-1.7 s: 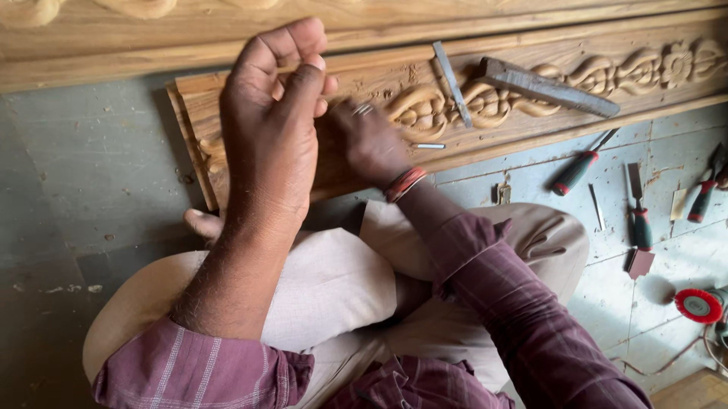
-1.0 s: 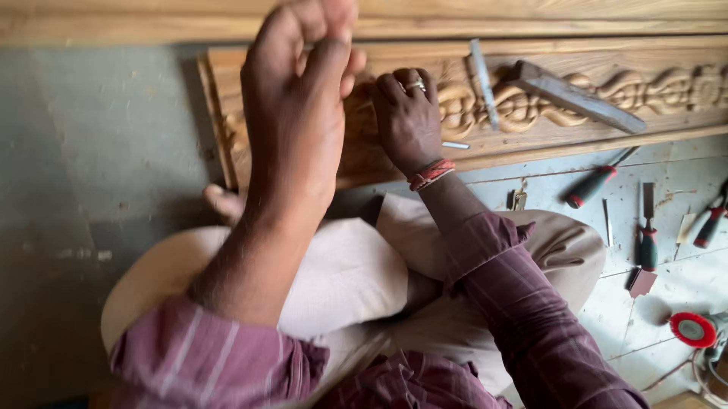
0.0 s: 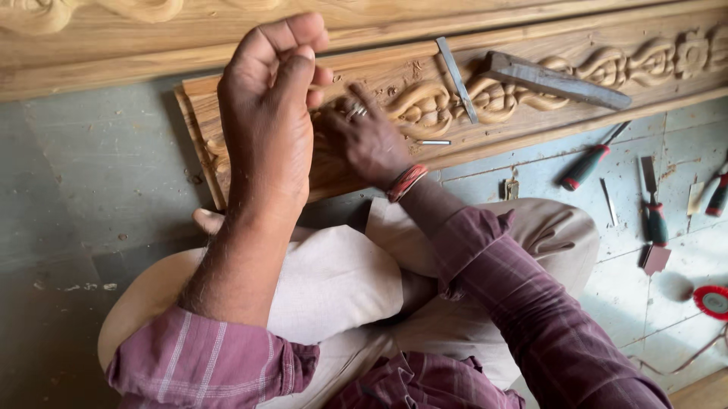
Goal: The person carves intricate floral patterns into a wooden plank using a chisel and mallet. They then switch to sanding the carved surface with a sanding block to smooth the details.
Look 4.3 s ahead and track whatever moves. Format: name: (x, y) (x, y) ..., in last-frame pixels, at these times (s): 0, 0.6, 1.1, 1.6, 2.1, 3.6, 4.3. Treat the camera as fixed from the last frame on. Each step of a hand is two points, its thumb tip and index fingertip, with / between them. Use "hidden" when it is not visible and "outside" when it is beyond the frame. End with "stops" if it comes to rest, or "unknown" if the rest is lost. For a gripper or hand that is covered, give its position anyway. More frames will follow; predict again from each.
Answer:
small red sandpaper piece: hidden (438, 123) (380, 152) (383, 155) (385, 157) (365, 150) hidden
left hand: (305, 44)/(313, 25) (411, 141)/(416, 96) (380, 153)/(372, 144) (353, 149)/(352, 148) (385, 149)/(380, 141) (380, 147)/(371, 135) (362, 138)/(365, 133)
right hand: (346, 124)/(343, 119) (449, 127)/(436, 122) (553, 87)/(541, 92) (550, 95)/(535, 95) (527, 97)/(517, 101) (476, 117)/(477, 111) (384, 169)/(391, 112)

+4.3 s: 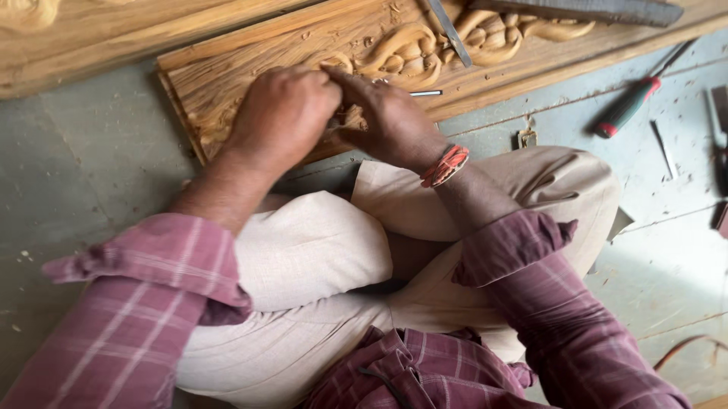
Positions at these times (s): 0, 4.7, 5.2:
right hand: (341, 126)/(333, 62) (350, 112)/(337, 107) (332, 117)/(321, 113)

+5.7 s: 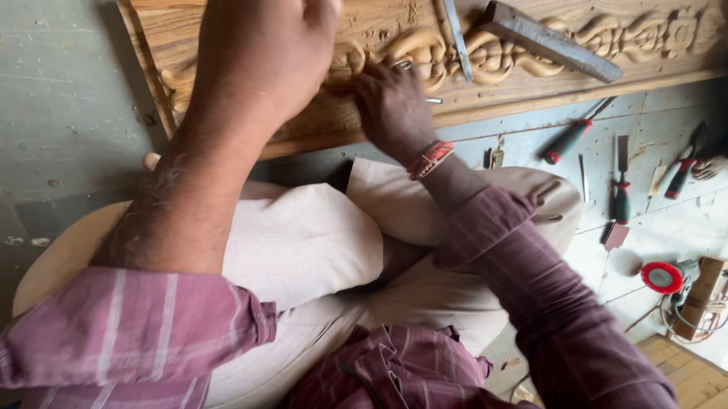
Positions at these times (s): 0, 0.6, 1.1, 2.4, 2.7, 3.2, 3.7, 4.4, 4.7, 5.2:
small red sandpaper piece: hidden hidden (333, 101) hidden hidden hidden (499, 80) (514, 78) (520, 77) (520, 77)
right hand: (350, 90)/(350, 86) (359, 86)/(350, 84) (344, 98)/(339, 86) (324, 105)/(337, 98) (325, 100)/(329, 72) (379, 88)/(388, 90) (490, 93)/(507, 89) (530, 84)/(541, 64) (572, 227)/(573, 231) (524, 246)/(532, 243)

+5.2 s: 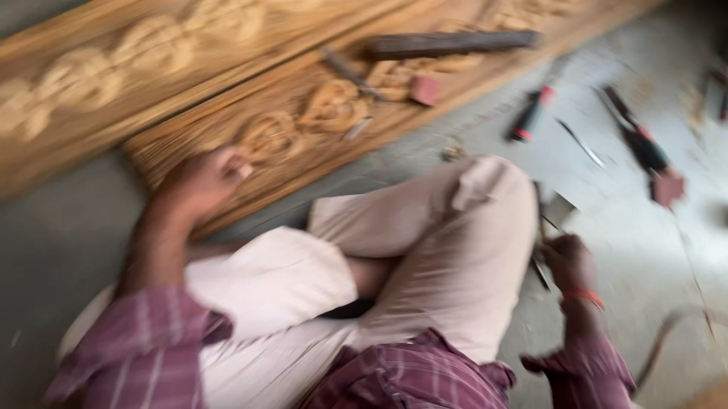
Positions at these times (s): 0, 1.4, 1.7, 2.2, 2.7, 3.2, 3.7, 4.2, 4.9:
flat steel chisel without handle: hidden (270, 182) (286, 181) (290, 169) (268, 189) (241, 208) (260, 193) (289, 179) (315, 152)
left hand: (249, 169)/(244, 156) (304, 203)/(256, 181) (320, 213)/(269, 178) (346, 215)/(298, 169) (326, 208)/(265, 187) (305, 205)/(233, 206) (328, 205)/(254, 194) (353, 206)/(277, 178) (340, 188)/(287, 149)
right hand: (543, 244)/(556, 238) (267, 181)/(272, 179) (285, 172)/(287, 173) (309, 154)/(307, 159) (276, 183)/(281, 188) (247, 205)/(247, 205) (266, 191)/(268, 192) (295, 169)/(297, 174) (322, 151)/(319, 143)

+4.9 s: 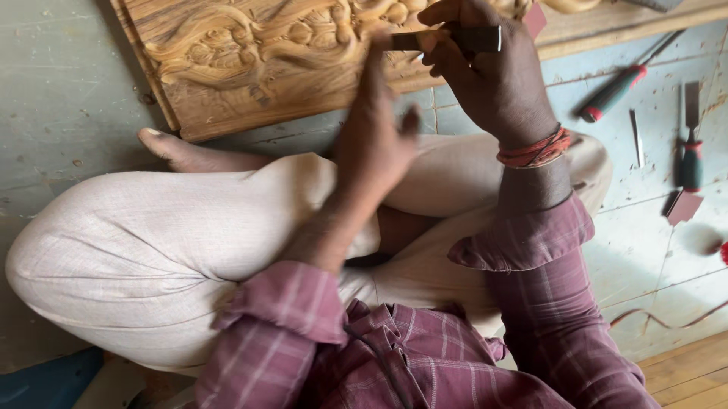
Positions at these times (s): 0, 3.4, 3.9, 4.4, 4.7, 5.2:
flat steel chisel without handle: (444, 40) hidden hidden hidden (434, 67) (449, 30)

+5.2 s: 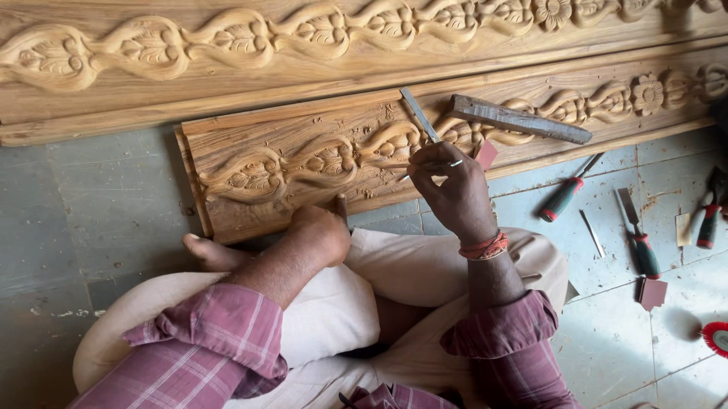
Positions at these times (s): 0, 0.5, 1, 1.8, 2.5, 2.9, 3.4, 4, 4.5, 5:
flat steel chisel without handle: (423, 166) (421, 165) (410, 180) (384, 176) (363, 173) (358, 172) (350, 171) (357, 174) (434, 157) (435, 177)
left hand: (331, 236)/(336, 222) (332, 225)/(338, 198) (310, 209)/(309, 211) (306, 201)/(306, 200) (305, 201)/(304, 198) (307, 200)/(304, 198) (302, 203)/(300, 200) (300, 200)/(297, 200) (309, 197)/(306, 197) (310, 201)/(325, 198)
right hand: (411, 169)/(416, 159) (412, 169)/(417, 161) (402, 186)/(404, 179) (373, 186)/(377, 178) (351, 184)/(354, 177) (358, 181)/(361, 173) (342, 178)/(344, 168) (350, 178)/(355, 170) (424, 162)/(430, 152) (421, 187)/(422, 182)

